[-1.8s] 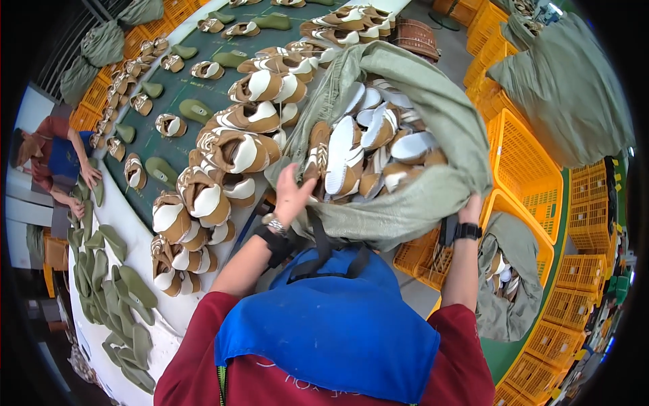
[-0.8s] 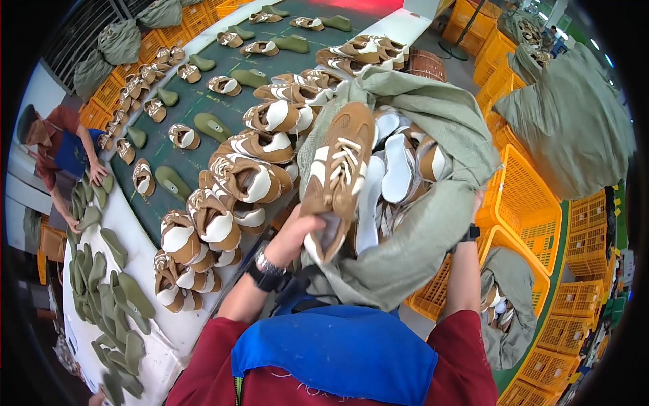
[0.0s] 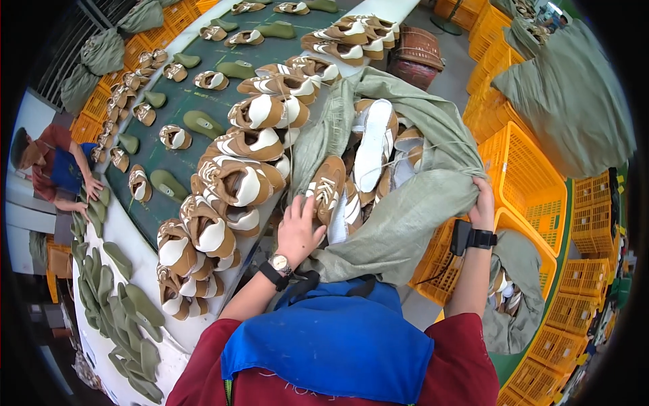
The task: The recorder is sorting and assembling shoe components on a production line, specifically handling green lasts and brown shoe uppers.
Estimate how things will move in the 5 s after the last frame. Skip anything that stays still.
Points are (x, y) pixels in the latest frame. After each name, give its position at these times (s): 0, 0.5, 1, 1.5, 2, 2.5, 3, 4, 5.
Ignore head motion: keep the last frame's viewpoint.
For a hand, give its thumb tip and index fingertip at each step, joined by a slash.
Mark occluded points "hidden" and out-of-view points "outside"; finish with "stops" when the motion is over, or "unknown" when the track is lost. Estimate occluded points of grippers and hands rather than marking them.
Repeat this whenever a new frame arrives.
green woven sack of shoe uppers: (387, 178) (380, 180) (375, 186) (373, 190) (380, 193) stops
brown and white shoe upper: hidden hidden (399, 235) (379, 222) (373, 203) (339, 202) (267, 217) (302, 215) (292, 206)
left hand: (324, 228)/(309, 199) (370, 291)/(394, 273) (328, 281)/(332, 274) (333, 268)/(337, 258) (355, 257)/(339, 202) (331, 253)/(309, 208) (252, 266)/(244, 238) (273, 260)/(265, 230) (277, 252)/(265, 222)
right hand: (472, 176)/(467, 168) (462, 175)/(479, 159) (391, 278)/(399, 280) (372, 215)/(371, 191) (385, 214)/(404, 184) (346, 228)/(362, 187) (482, 165)/(501, 152) (428, 290)/(428, 286) (481, 135)/(468, 123)

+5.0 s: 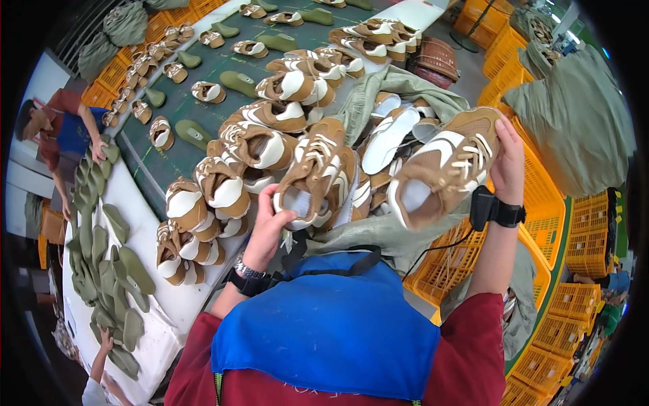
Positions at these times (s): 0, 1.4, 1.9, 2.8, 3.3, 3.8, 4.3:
brown and white shoe upper: (312, 173) (293, 212) (295, 212) (292, 205) (295, 207) (298, 199) (236, 198)
brown and white shoe upper: (446, 167) (293, 219) (295, 217) (292, 211) (294, 211) (300, 202) (254, 195)
brown and white shoe upper: hidden (414, 199) (381, 117) (376, 162) (376, 162) hidden hidden
brown and white shoe upper: hidden hidden (408, 173) (398, 183) (451, 131) (443, 134) (248, 215)
left hand: (293, 214)/(284, 186) (277, 216)/(279, 196) (280, 214)/(281, 194) (273, 215)/(279, 191) (278, 212)/(280, 191) (291, 208)/(271, 177) (246, 207)/(209, 187)
right hand: (491, 123)/(481, 113) (417, 227)/(422, 211) (425, 111)/(423, 117) (388, 189)/(384, 157) (463, 145)/(468, 131) (490, 129)/(474, 105) (317, 264)/(268, 235)

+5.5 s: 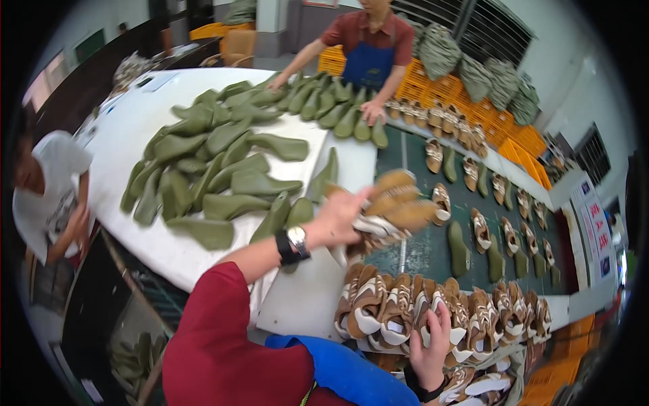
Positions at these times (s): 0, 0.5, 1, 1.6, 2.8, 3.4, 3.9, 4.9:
brown and white shoe upper: (383, 211) (329, 125) (336, 137) stops
brown and white shoe upper: (383, 208) (326, 116) (331, 116) stops
brown and white shoe upper: (390, 221) (342, 134) (347, 164) stops
green shoe last: (323, 178) (323, 178) (327, 178) (388, 221) (407, 232) stops
brown and white shoe upper: hidden (450, 307) (450, 307) (450, 307) (441, 291) (429, 321) (443, 323) (397, 218)
left hand: (359, 232)/(370, 189) (323, 134)/(336, 115) (331, 189)/(319, 169) (392, 232)/(393, 205) (414, 309)/(424, 274) (420, 321)/(437, 312) (428, 331)/(447, 325) (396, 239)/(392, 221)
right hand: (415, 334)/(430, 313) (426, 349)/(432, 339) (427, 349)/(431, 341) (424, 376)/(429, 370) (413, 337)/(427, 332) (435, 330)/(452, 312) (451, 335)/(458, 329) (482, 342)/(489, 332)

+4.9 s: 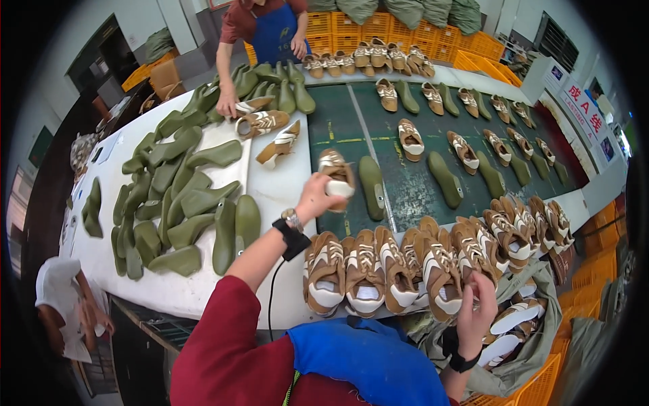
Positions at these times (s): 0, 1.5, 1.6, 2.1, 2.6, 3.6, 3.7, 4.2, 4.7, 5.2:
brown and white shoe upper: (470, 330) (470, 330) (470, 330) (463, 322) (456, 278) (425, 280) (419, 273) (417, 268) (408, 245) (402, 250)
brown and white shoe upper: (336, 178) (353, 156) stops
green shoe last: (247, 223) (276, 231) (280, 229) (284, 226) stops
left hand: (342, 200)/(332, 183) (269, 247)/(255, 225) (275, 245)/(262, 220) (336, 238)/(341, 217) (414, 323)/(443, 298) (399, 279)/(411, 247) (406, 283)/(426, 259) (391, 285)/(398, 285) (386, 318)/(389, 289) (384, 314)/(392, 281)
right hand: (470, 290)/(476, 276) (487, 298)/(493, 292) (495, 309)/(503, 304) (451, 333)/(463, 332) (450, 326)/(469, 310) (425, 307)/(422, 304) (423, 298)/(429, 290) (435, 305)/(444, 296) (428, 291)/(438, 276) (386, 313)/(396, 287)

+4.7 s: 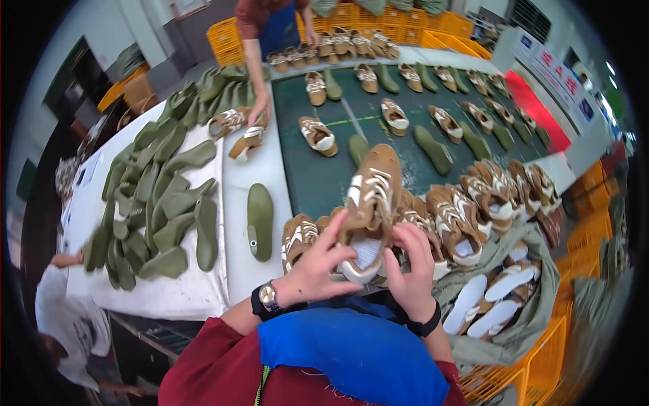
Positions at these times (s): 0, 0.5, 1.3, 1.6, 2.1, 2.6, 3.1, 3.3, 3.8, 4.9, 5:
brown and white shoe upper: (370, 211) (365, 218) (343, 137) (340, 136) (354, 135) stops
green shoe last: (260, 221) (260, 221) (260, 221) (260, 221) (260, 219) (303, 176) (317, 178) stops
brown and white shoe upper: hidden hidden (489, 285) (483, 279) (489, 263) (497, 291) (427, 207) (379, 208) (273, 153) (303, 165) (296, 166)
brown and white shoe upper: (465, 304) (465, 304) (465, 304) (465, 304) (465, 304) (465, 304) (465, 304) (465, 304) (461, 302) (465, 229) (443, 233)
left hand: (356, 286)/(354, 255) (354, 281)/(356, 247) (345, 150)/(340, 147) (337, 154)/(332, 142) (265, 231)/(257, 210) (309, 183)/(307, 173) (330, 220)/(330, 172) (349, 276)/(357, 239) (265, 199)/(254, 179) (283, 212)/(272, 185) (277, 214)/(264, 189)
right hand: (395, 253)/(400, 235) (356, 281)/(360, 251) (473, 313)/(491, 298) (476, 306)/(491, 292) (476, 301)/(490, 285) (477, 320)/(495, 308) (393, 272)/(412, 258) (348, 267)/(359, 249) (470, 302)/(474, 303) (496, 264)/(478, 250) (483, 256)/(462, 250)

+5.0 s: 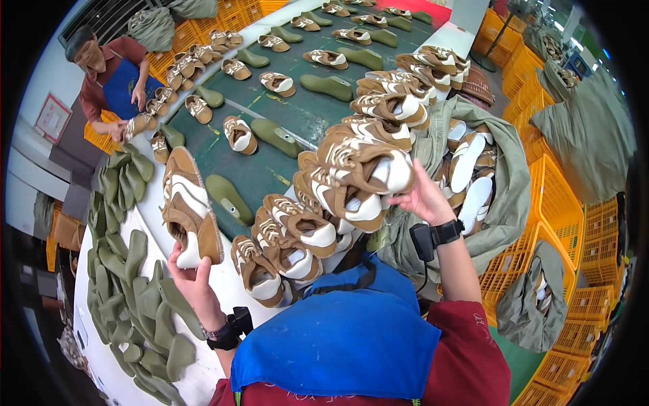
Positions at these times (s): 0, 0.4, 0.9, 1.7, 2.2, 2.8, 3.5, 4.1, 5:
brown and white shoe upper: (191, 208) (190, 208) (201, 197) (210, 195) (188, 213) (195, 184) (205, 175) stops
brown and white shoe upper: hidden (434, 223) (432, 228) (430, 86) (382, 129) stops
brown and white shoe upper: (476, 204) (476, 204) (476, 204) (476, 204) (476, 204) (476, 204) (464, 212) (466, 193) (234, 262)
left hand: (205, 260)/(181, 247) (197, 257)/(178, 244) (202, 251)/(183, 235) (213, 250)/(190, 235) (206, 241)/(187, 235) (212, 195)/(199, 194) (203, 244)/(198, 231) (306, 258)/(315, 230) (277, 272)/(240, 242)
right hand: (419, 159)/(396, 167) (431, 217)/(440, 219) (425, 246)/(426, 256) (440, 154)/(436, 138) (443, 145)/(442, 133) (437, 256)/(438, 254) (452, 224)/(464, 231) (460, 224)/(474, 217) (288, 259)/(262, 241)

